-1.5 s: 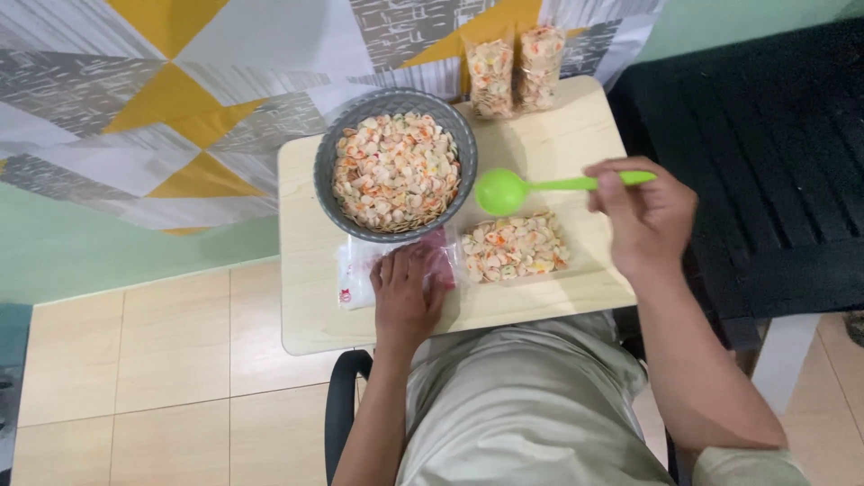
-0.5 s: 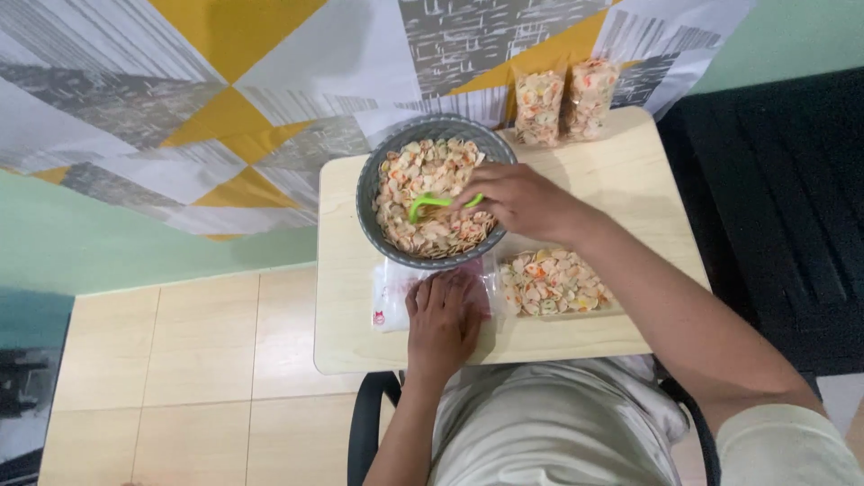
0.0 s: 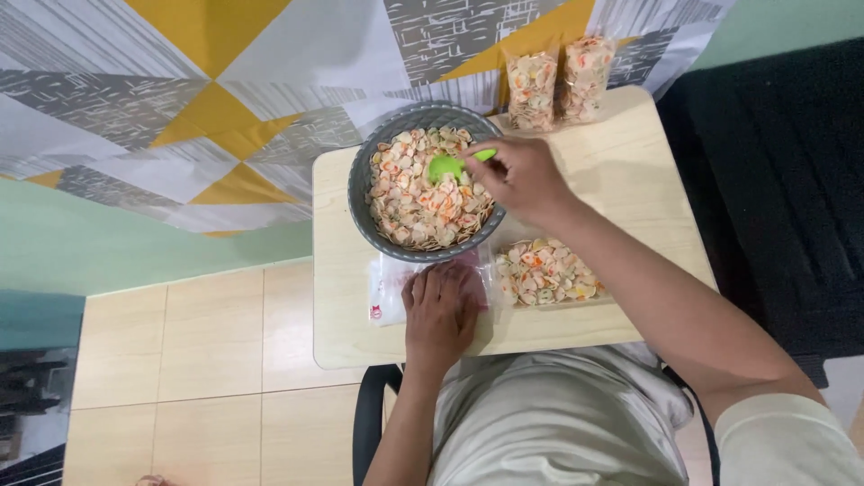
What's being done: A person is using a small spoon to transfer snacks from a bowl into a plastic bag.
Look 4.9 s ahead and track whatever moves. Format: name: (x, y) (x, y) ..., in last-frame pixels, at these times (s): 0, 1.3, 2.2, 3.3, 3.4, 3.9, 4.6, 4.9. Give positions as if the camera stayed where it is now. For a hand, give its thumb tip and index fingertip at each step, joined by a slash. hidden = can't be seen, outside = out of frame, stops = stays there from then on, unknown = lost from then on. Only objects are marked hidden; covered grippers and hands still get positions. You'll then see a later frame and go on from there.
green plastic spoon: (458, 163) (468, 177) (589, 220) (531, 208) (486, 217) (427, 189) (429, 179) (447, 189)
right hand: (468, 165)/(461, 160) (480, 174)/(475, 175) (646, 193)/(635, 196) (564, 215)/(548, 207) (504, 216)/(489, 204) (433, 181)/(424, 179) (443, 191)/(432, 189) (461, 188)/(451, 190)

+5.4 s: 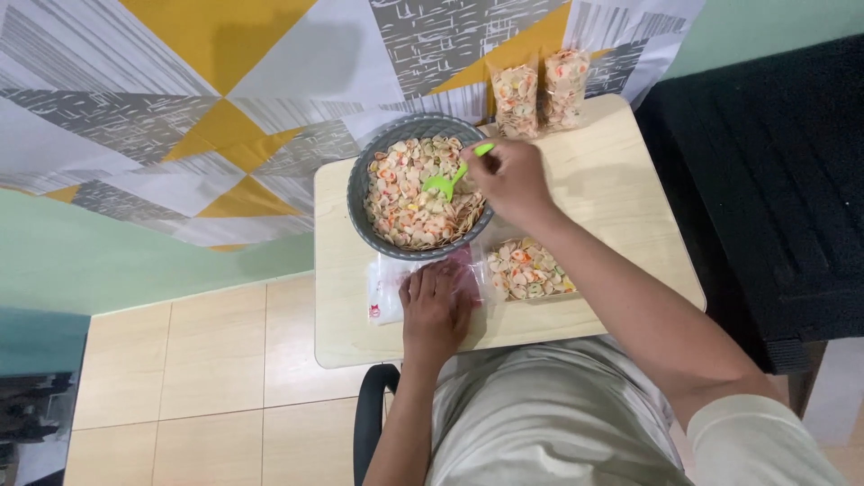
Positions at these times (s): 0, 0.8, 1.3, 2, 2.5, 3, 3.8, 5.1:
green plastic spoon: (455, 177) (489, 171) (555, 204) (581, 248) (596, 240) (455, 202) (420, 196) (482, 161)
right hand: (469, 158)/(461, 161) (518, 143)/(511, 149) (601, 175)/(594, 177) (615, 239)/(607, 238) (642, 223)/(633, 227) (470, 189)/(462, 184) (439, 200)/(432, 200) (501, 140)/(493, 139)

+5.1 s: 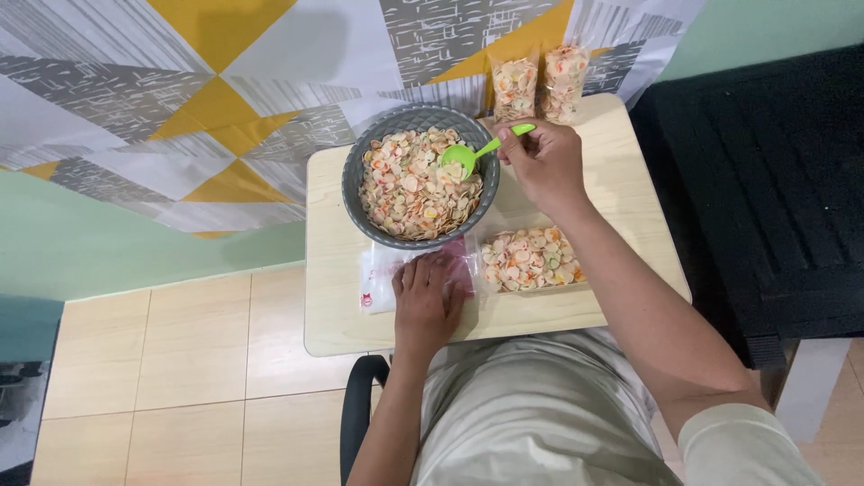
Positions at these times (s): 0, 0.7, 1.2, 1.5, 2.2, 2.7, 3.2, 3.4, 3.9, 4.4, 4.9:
green plastic spoon: (482, 151) (524, 180) (578, 216) (573, 224) (565, 219) (604, 234) (581, 201) (506, 178) (434, 193) (476, 172) (468, 163)
right hand: (502, 130)/(494, 129) (570, 147)/(558, 150) (627, 198)/(613, 196) (626, 200)/(611, 200) (607, 221)/(595, 220) (644, 218)/(635, 222) (633, 191)/(621, 190) (539, 179)/(530, 173) (447, 188)/(438, 185) (490, 159)/(482, 158) (479, 158)/(470, 152)

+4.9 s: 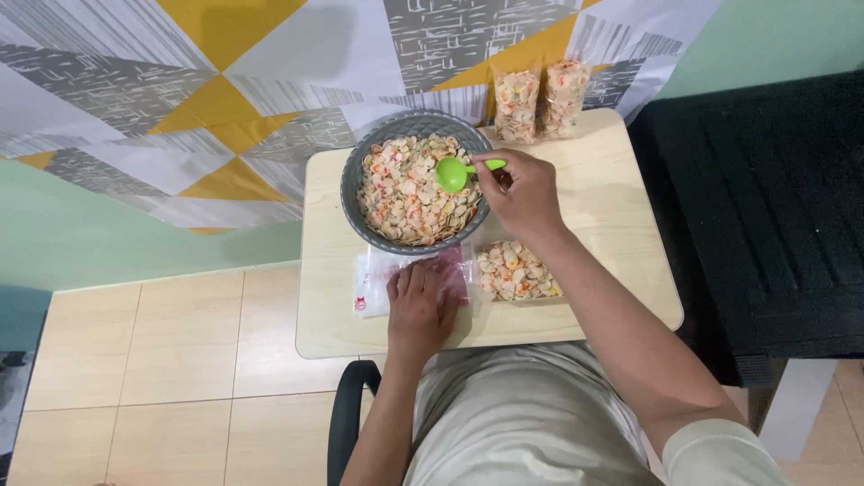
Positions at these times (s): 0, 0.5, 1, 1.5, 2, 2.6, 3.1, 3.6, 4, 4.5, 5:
green plastic spoon: (468, 170) (440, 191) (461, 178) (478, 172) (502, 178) (560, 231) (572, 227) (460, 178) (417, 195) (458, 165) (466, 167)
right hand: (479, 165)/(471, 159) (448, 191)/(438, 188) (480, 165)/(471, 162) (502, 152)/(494, 152) (545, 149)/(537, 151) (599, 240)/(585, 239) (619, 234)/(609, 231) (470, 172)/(465, 170) (441, 197)/(431, 202) (463, 157)/(455, 160) (490, 152)/(480, 152)

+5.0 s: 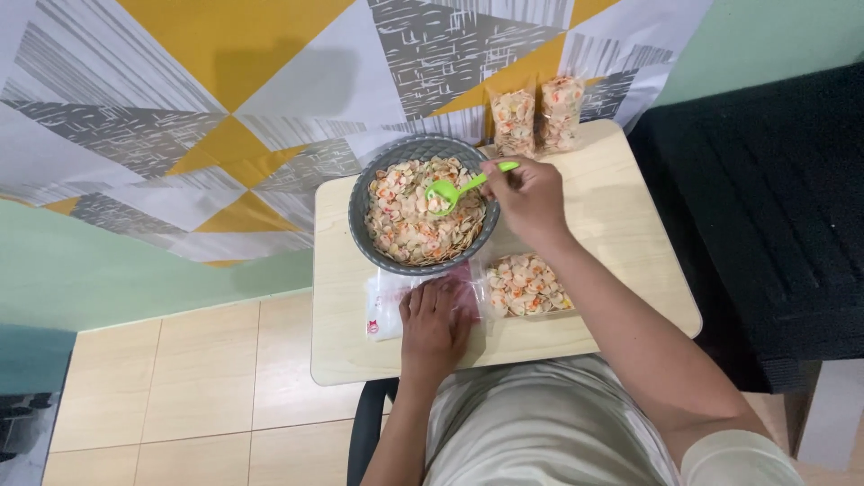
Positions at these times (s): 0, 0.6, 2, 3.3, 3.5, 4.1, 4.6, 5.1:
green plastic spoon: (467, 186) (494, 184) (499, 214) (494, 186) (495, 188) (581, 239) (570, 268) (614, 268)
right hand: (490, 171)/(480, 171) (533, 158)/(521, 160) (523, 210)/(509, 203) (518, 164)/(512, 168) (524, 162)/(517, 165) (628, 228)/(619, 228) (605, 271)/(598, 266) (660, 255)/(651, 256)

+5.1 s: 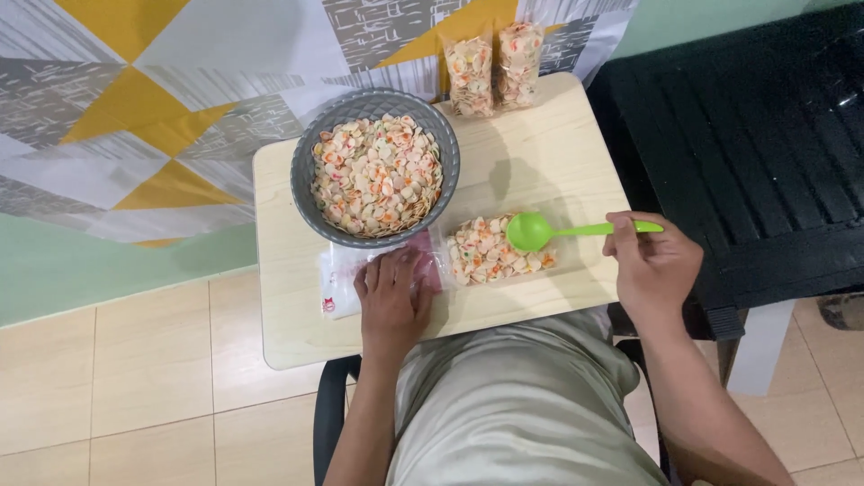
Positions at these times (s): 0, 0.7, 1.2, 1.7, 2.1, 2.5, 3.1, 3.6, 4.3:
green plastic spoon: (574, 231) (475, 179) (394, 124) (356, 190) (405, 130) (379, 148) (425, 139) (527, 211) (570, 230)
right hand: (618, 215)/(610, 217) (509, 183)/(505, 176) (397, 126)/(387, 121) (409, 206)/(367, 216) (413, 135)/(399, 132) (390, 139)/(381, 141) (458, 107)/(448, 109) (568, 205)/(560, 202) (612, 220)/(603, 221)

